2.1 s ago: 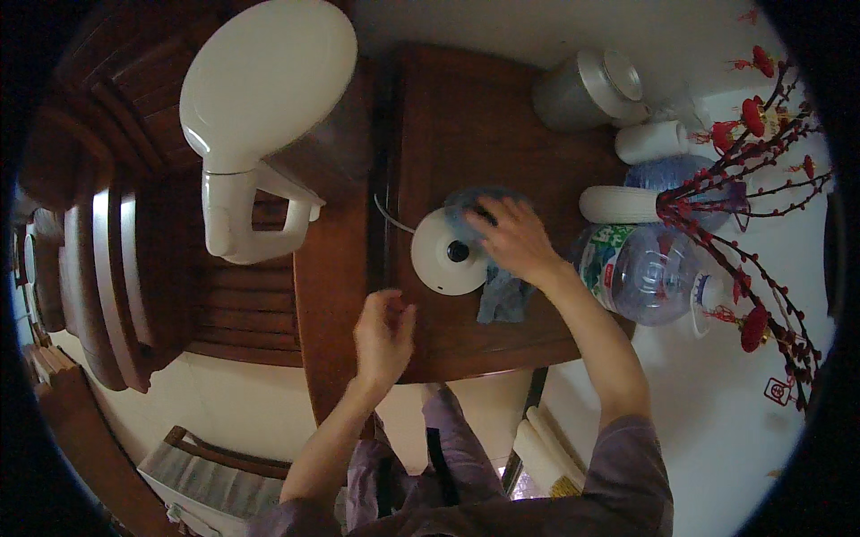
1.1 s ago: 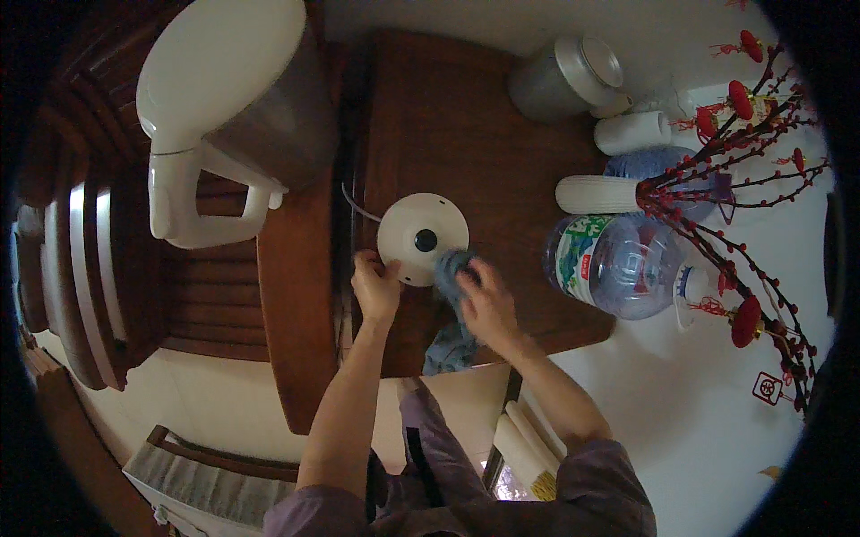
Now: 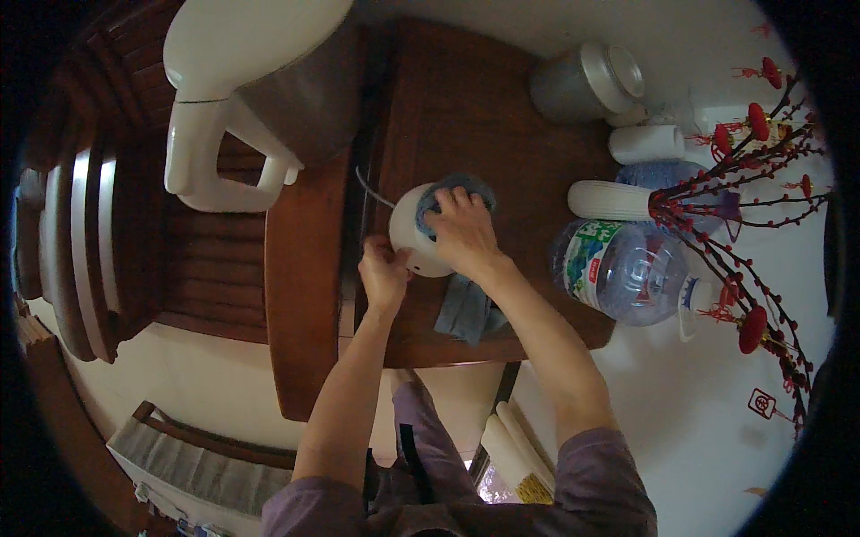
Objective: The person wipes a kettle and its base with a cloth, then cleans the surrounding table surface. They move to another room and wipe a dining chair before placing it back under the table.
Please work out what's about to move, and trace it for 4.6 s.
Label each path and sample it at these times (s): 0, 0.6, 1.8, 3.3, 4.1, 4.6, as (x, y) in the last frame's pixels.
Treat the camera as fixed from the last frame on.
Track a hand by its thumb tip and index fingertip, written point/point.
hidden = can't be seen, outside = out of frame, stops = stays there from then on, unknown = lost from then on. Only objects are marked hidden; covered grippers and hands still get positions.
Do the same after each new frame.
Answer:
blue-gray cleaning cloth: (462, 248) (472, 245) (459, 290) (495, 88) (433, 63) (431, 58)
round white kettle base: (430, 231) (436, 231) (434, 214) stops
left hand: (406, 249)/(389, 241) (409, 248)/(390, 242) (391, 223)/(389, 235) (333, 279)/(317, 251) (335, 286)/(318, 258) (336, 288)/(322, 260)
right hand: (439, 230)/(432, 222) (474, 233)/(460, 207) (448, 289)/(449, 260) (480, 57)/(505, 49) (414, 74)/(423, 50) (408, 64)/(419, 41)

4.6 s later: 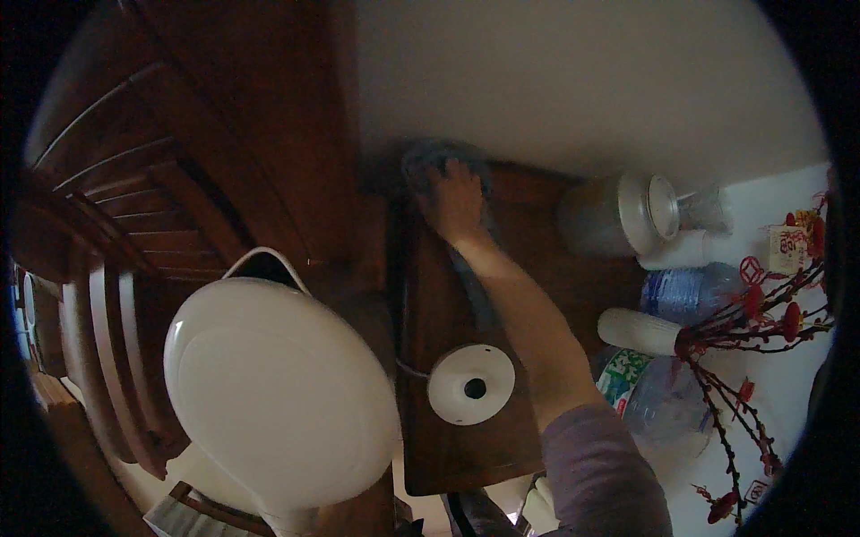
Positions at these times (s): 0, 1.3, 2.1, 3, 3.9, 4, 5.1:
blue-gray cleaning cloth: (449, 195) (458, 207) (452, 235) (477, 198) (452, 266) (451, 269) (487, 450)
round white kettle base: (472, 384) (472, 384) (472, 384) (472, 384) (472, 384) (472, 384) (514, 334)
left hand: (381, 441)/(365, 421) (381, 442)/(364, 422) (384, 438)/(368, 420) (383, 438)/(365, 419) (436, 434)/(420, 421) (450, 431)/(429, 418) (489, 356)/(485, 352)
right hand: (425, 204)/(433, 174) (428, 216)/(428, 188) (384, 243)/(381, 224) (441, 169)/(464, 148) (405, 301)/(397, 276) (407, 301)/(397, 276) (438, 470)/(423, 454)

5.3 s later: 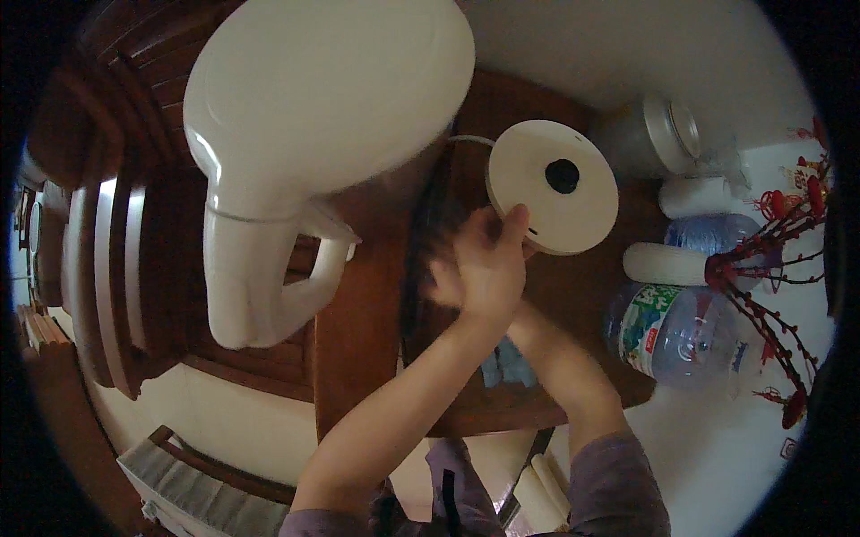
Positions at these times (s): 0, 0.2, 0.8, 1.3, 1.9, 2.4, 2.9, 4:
blue-gray cleaning cloth: (500, 356) (479, 104) (479, 332) (482, 372) (537, 157) (560, 275) (497, 362) (592, 409)
round white kettle base: (554, 187) (559, 170) (538, 174) (518, 210) (497, 247) (509, 201) (510, 221) (513, 232)
left hand: (521, 207)/(520, 210) (521, 190)/(519, 189) (501, 174)/(499, 177) (459, 226)/(460, 221) (432, 277)/(439, 274) (462, 222)/(453, 214) (468, 235)/(461, 240) (372, 444)/(375, 439)
right hand: (435, 286)/(430, 258) (447, 150)/(451, 126) (398, 347)/(391, 335) (459, 423)/(439, 390) (522, 122)/(549, 105) (559, 231)/(590, 211) (462, 384)/(497, 347) (624, 395)/(618, 392)

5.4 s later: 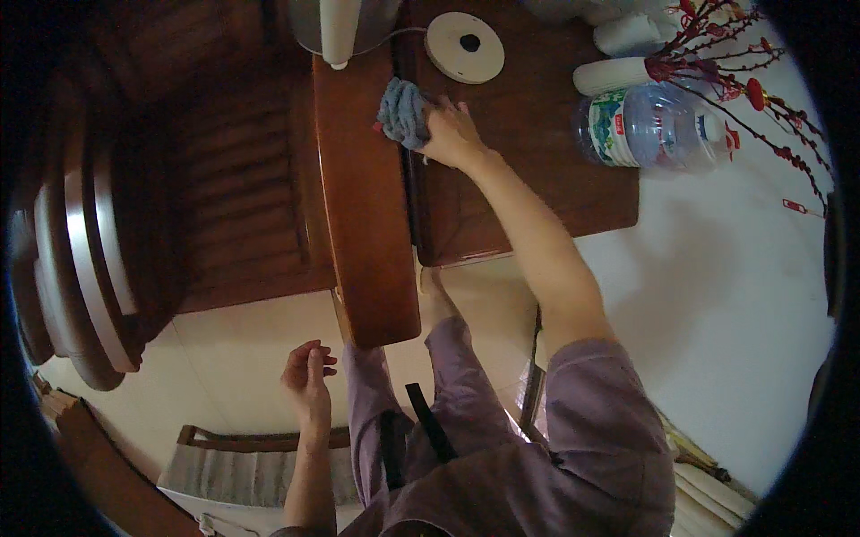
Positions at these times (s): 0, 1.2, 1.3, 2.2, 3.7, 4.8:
blue-gray cleaning cloth: (403, 113) (399, 255) (421, 252) (568, 209) (431, 178) hidden
left hand: (313, 349)/(319, 343) (438, 207)/(427, 199) (438, 194)/(426, 181) (438, 245)/(431, 217) (451, 287)/(468, 252) (469, 295)/(458, 272)
right hand: (404, 142)/(414, 107) (439, 252)/(414, 226) (461, 250)/(438, 225) (562, 209)/(567, 211) (413, 220)/(411, 196) (422, 115)/(420, 98)

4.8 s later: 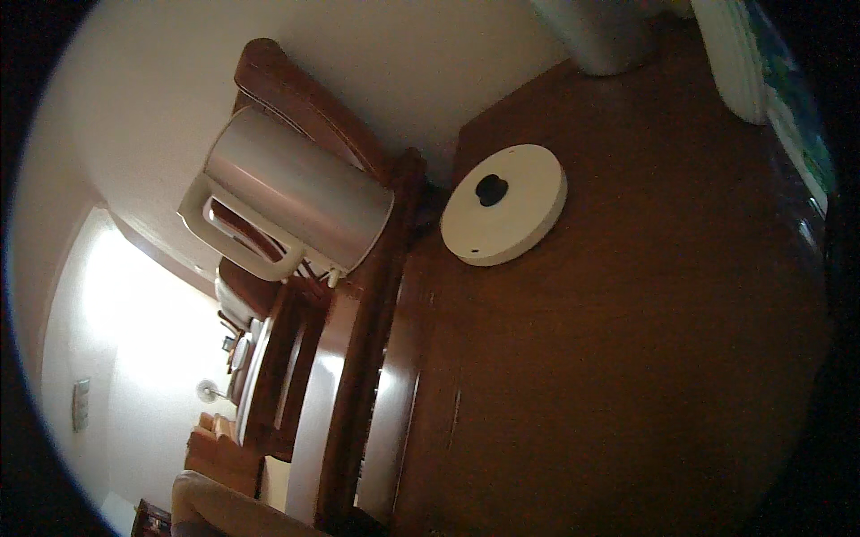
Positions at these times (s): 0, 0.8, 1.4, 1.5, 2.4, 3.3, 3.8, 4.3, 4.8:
blue-gray cleaning cloth: hidden hidden (600, 440) (598, 464) (569, 468) hidden hidden hidden hidden
right hand: (561, 335)/(562, 311) (574, 382)/(576, 361) (556, 483)/(559, 467) (543, 522)/(547, 508) (511, 444)/(536, 416) unknown

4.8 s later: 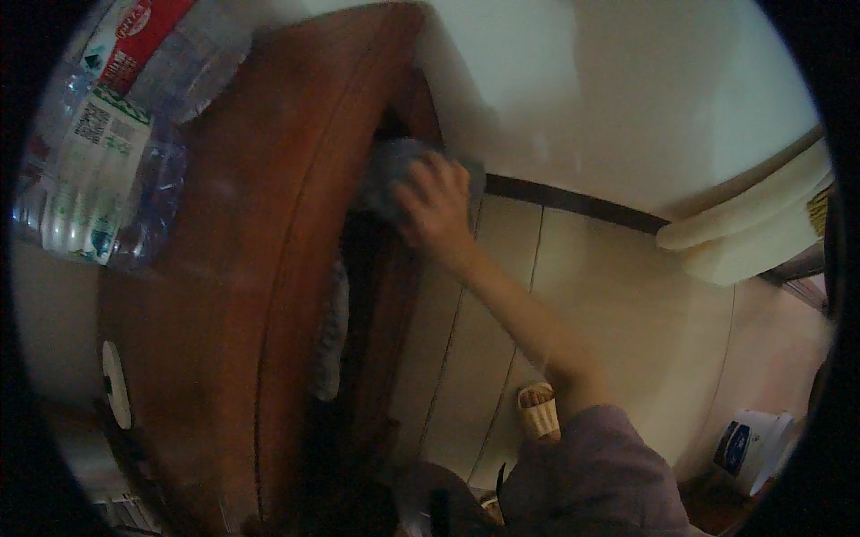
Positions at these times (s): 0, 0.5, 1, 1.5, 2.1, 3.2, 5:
blue-gray cleaning cloth: (410, 181) (419, 194) (392, 436) (439, 437) (477, 467) (471, 514) (460, 358)
steel electric kettle with white lid and handle: (83, 454) (83, 454) (83, 454) (83, 454) (57, 420) (64, 368) (70, 364)
right hand: (400, 203)/(400, 174) (390, 221)/(380, 204) (419, 417)/(388, 397) (448, 428)/(433, 401) (490, 462)/(467, 437) (504, 513)/(480, 494) (476, 303)/(448, 314)

